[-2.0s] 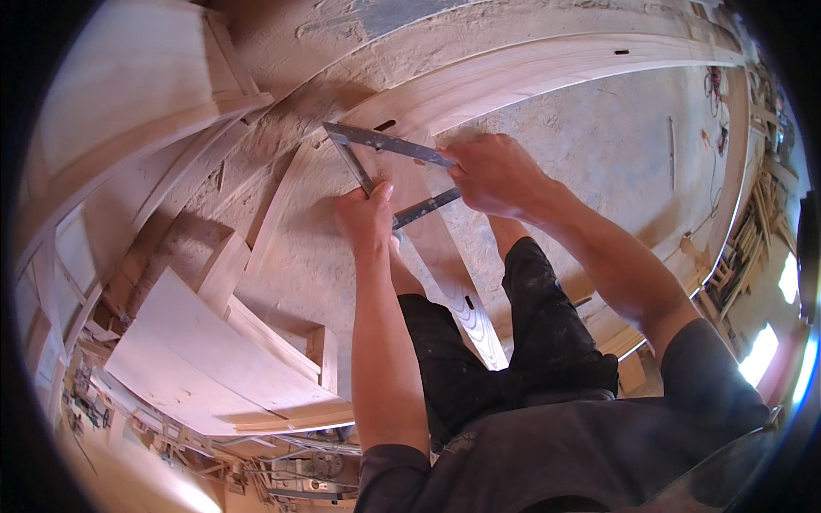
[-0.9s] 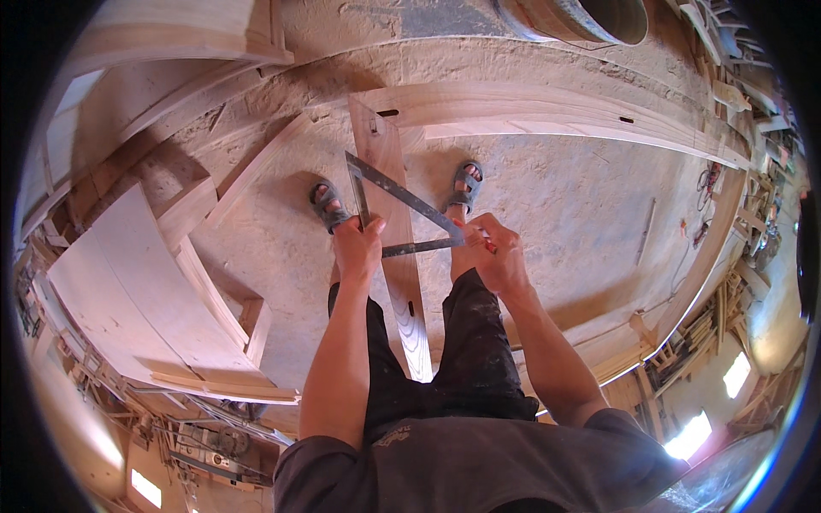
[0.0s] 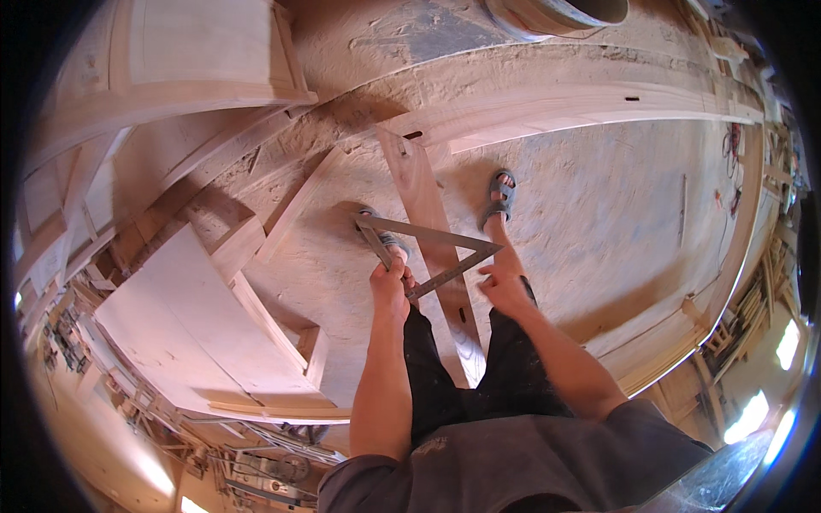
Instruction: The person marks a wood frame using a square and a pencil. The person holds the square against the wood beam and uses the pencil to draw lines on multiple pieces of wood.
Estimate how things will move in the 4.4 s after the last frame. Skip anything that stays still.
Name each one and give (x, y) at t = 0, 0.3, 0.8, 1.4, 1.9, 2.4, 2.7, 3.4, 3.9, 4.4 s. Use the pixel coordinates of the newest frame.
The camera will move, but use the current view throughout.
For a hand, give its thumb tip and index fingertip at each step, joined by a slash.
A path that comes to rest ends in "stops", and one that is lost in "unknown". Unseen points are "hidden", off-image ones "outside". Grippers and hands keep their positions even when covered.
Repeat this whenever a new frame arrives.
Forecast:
metal triangle square: (423, 251) (415, 265) (331, 346) (604, 182) (728, 188) (758, 192) (754, 179) (764, 290) (741, 327) (718, 321)
red carpenter pencil: (548, 293) (553, 308) (556, 350) (557, 389) hidden hidden hidden (755, 299) (733, 334) hidden
left hand: (398, 257)/(401, 262) (388, 265)/(390, 275) (318, 329)/(316, 344) (600, 213)/(597, 218) (667, 164)/(666, 164) (763, 178)/(763, 183) (760, 160)/(760, 165) (773, 283)/(773, 290) (748, 326)/(747, 328) (719, 318)/(718, 318)
right hand: (482, 286)/(480, 276) (563, 279)/(552, 285) (562, 300)/(552, 304) (580, 370)/(568, 370) (649, 353)/(641, 350) (671, 336)/(663, 337) (729, 314)/(727, 315) (752, 302)/(755, 293) (735, 331)/(734, 327) (716, 329)/(716, 326)

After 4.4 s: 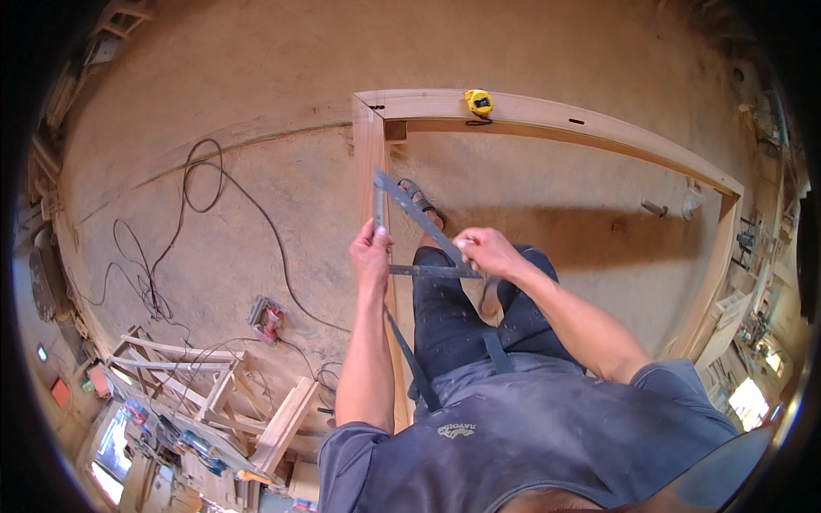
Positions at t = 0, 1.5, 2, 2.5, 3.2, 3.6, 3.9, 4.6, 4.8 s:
metal triangle square: (413, 237) (392, 168) (384, 154) (388, 154) (386, 154) (379, 143) (384, 153) stops
red carpenter pencil: hidden (430, 188) (454, 185) (465, 136) (442, 122) (418, 109) (383, 107) (387, 113) (379, 111)
left hand: (383, 229)/(386, 222) (350, 185)/(354, 175) (360, 170)/(354, 171) stops
right hand: (461, 244)/(463, 253) (408, 180)/(410, 178) (437, 164)/(433, 173) (462, 109)/(446, 131) (435, 124)/(433, 126) (417, 112)/(411, 107) (383, 114)/(376, 110) (395, 111)/(386, 112) (384, 114)/(373, 113)

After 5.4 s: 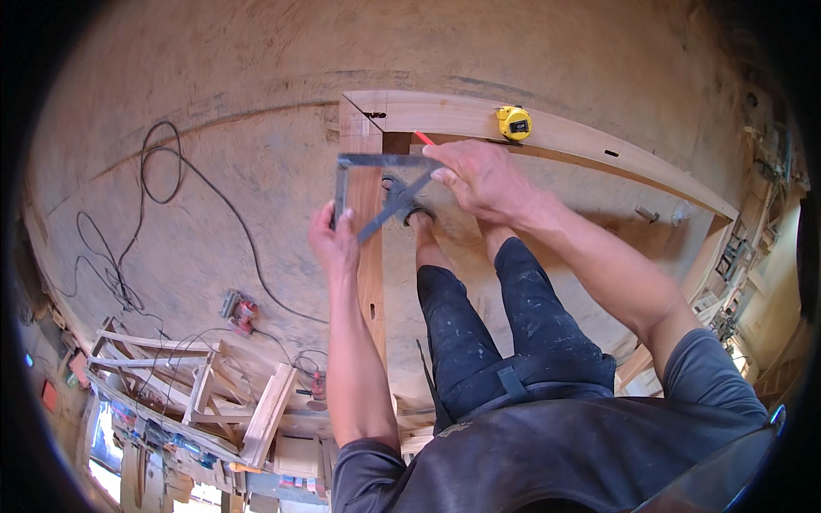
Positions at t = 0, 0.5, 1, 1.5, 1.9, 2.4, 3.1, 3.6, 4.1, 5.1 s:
metal triangle square: (378, 187) (421, 260) (353, 182) (368, 171) (371, 166) stops
red carpenter pencil: (427, 141) (456, 238) (427, 190) (473, 192) (454, 195) (448, 203) (439, 198) (435, 189) (422, 168) (415, 161)
left hand: (351, 213)/(342, 207) (368, 246)/(375, 232) (333, 173)/(325, 159) (344, 157)/(337, 153) stops
right hand: (442, 174)/(435, 158) (446, 248)/(453, 248) (421, 214)/(422, 194) (467, 215)/(466, 193) (451, 220)/(447, 198) (443, 227)/(443, 208) (435, 222)/(431, 202) (432, 206)/(425, 187) (428, 185)/(419, 154) (424, 177)/(411, 150)

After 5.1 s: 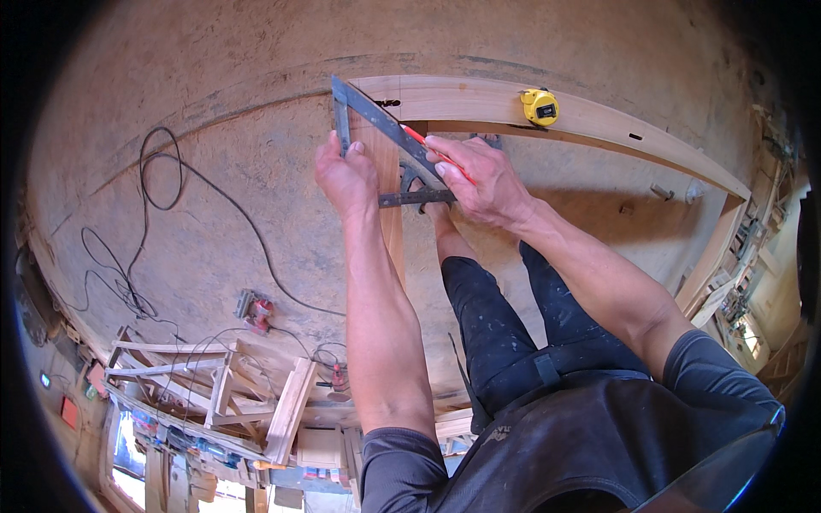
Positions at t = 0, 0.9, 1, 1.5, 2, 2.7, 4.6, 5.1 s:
red carpenter pencil: (436, 153) (444, 165) (445, 166) (443, 153) (395, 108) (377, 98) (411, 118) (374, 85)
right hand: (446, 170)/(430, 140) (450, 181)/(440, 164) (449, 183)/(438, 165) (450, 168)/(440, 138) (411, 131)/(397, 104) (394, 119)/(378, 94) (423, 126)/(408, 119) (386, 87)/(364, 76)

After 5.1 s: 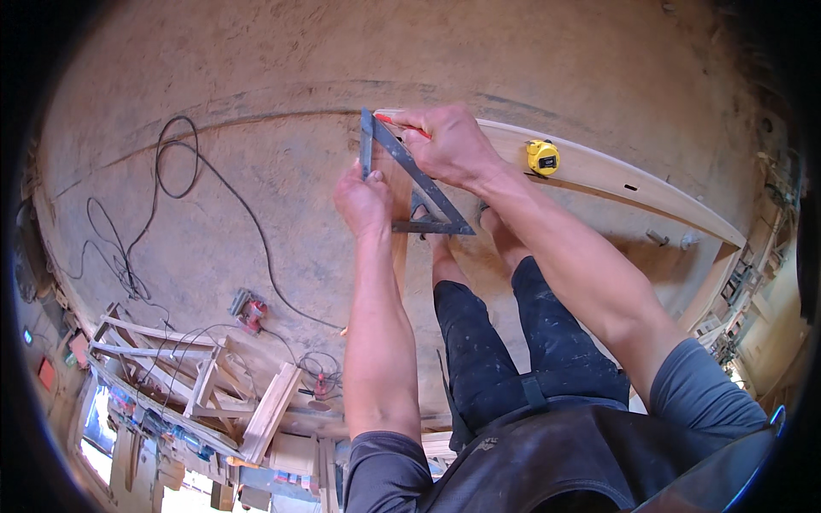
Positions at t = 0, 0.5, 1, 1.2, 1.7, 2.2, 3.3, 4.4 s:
metal triangle square: (404, 189) (404, 188) (431, 268) (455, 261) (570, 195) (575, 211) (551, 241) (555, 215)
red carpenter pencil: (400, 124) (469, 208) (476, 223) (493, 244) (609, 206) (591, 194) (582, 241) (569, 219)
long slotted wood beam: (399, 267) (399, 267) (399, 267) (399, 267) (399, 267) (388, 316) (386, 321) (383, 328)
left hand: (373, 174)/(365, 169) (372, 175)/(362, 167) (405, 262)/(400, 246) (442, 261)/(434, 244) (414, 265)/(364, 258) (405, 278)/(356, 263) (403, 300)/(360, 284) (399, 322)/(364, 287)
right hand: (411, 128)/(393, 113) (479, 215)/(469, 210) (480, 248)/(474, 233) (490, 254)/(485, 246) (592, 196)/(586, 192) (598, 207)/(594, 206) (570, 242)/(573, 243) (546, 216)/(554, 214)

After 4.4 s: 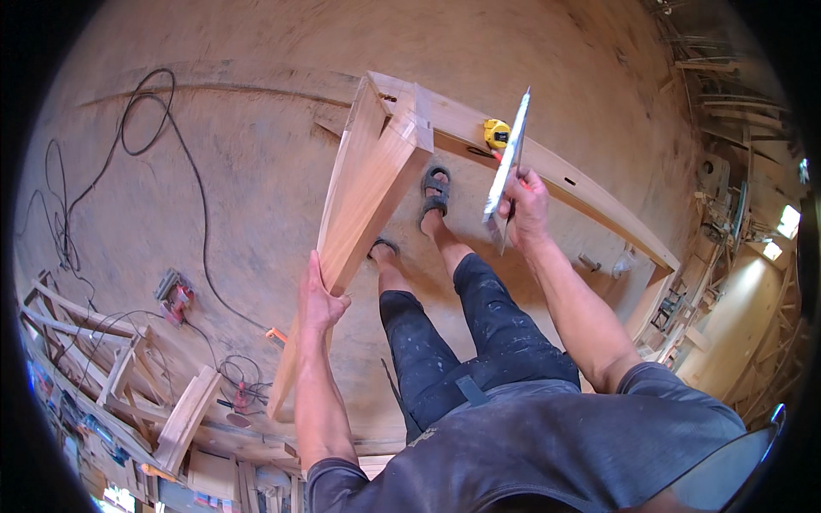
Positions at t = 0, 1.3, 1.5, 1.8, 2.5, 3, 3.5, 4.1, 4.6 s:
metal triangle square: (508, 173) (486, 87) (464, 87) (450, 78) (444, 66) (438, 72) (505, 123) (504, 152) (414, 221)
red carpenter pencil: (521, 177) hidden hidden hidden hidden hidden (534, 117) (525, 128) (533, 125)
long slotted wood beam: (331, 276) (344, 306) (345, 293) (353, 279) (363, 271) (366, 272) (373, 260) stops
left hand: (340, 294)/(308, 251) (359, 321)/(343, 284) (357, 313)/(344, 278) (363, 306)/(348, 271) (374, 302)/(359, 267) (375, 300)/(357, 269) (443, 202)/(424, 171) (504, 170)/(501, 165) (411, 248)/(411, 237)
right hand: (501, 172)/(507, 174) (488, 83)/(499, 83) (473, 85)/(480, 82) (462, 73)/(468, 71) (458, 63)/(463, 61) (444, 61)/(456, 64) (510, 117)/(518, 117) (530, 139)/(530, 137) (522, 172)/(524, 135)

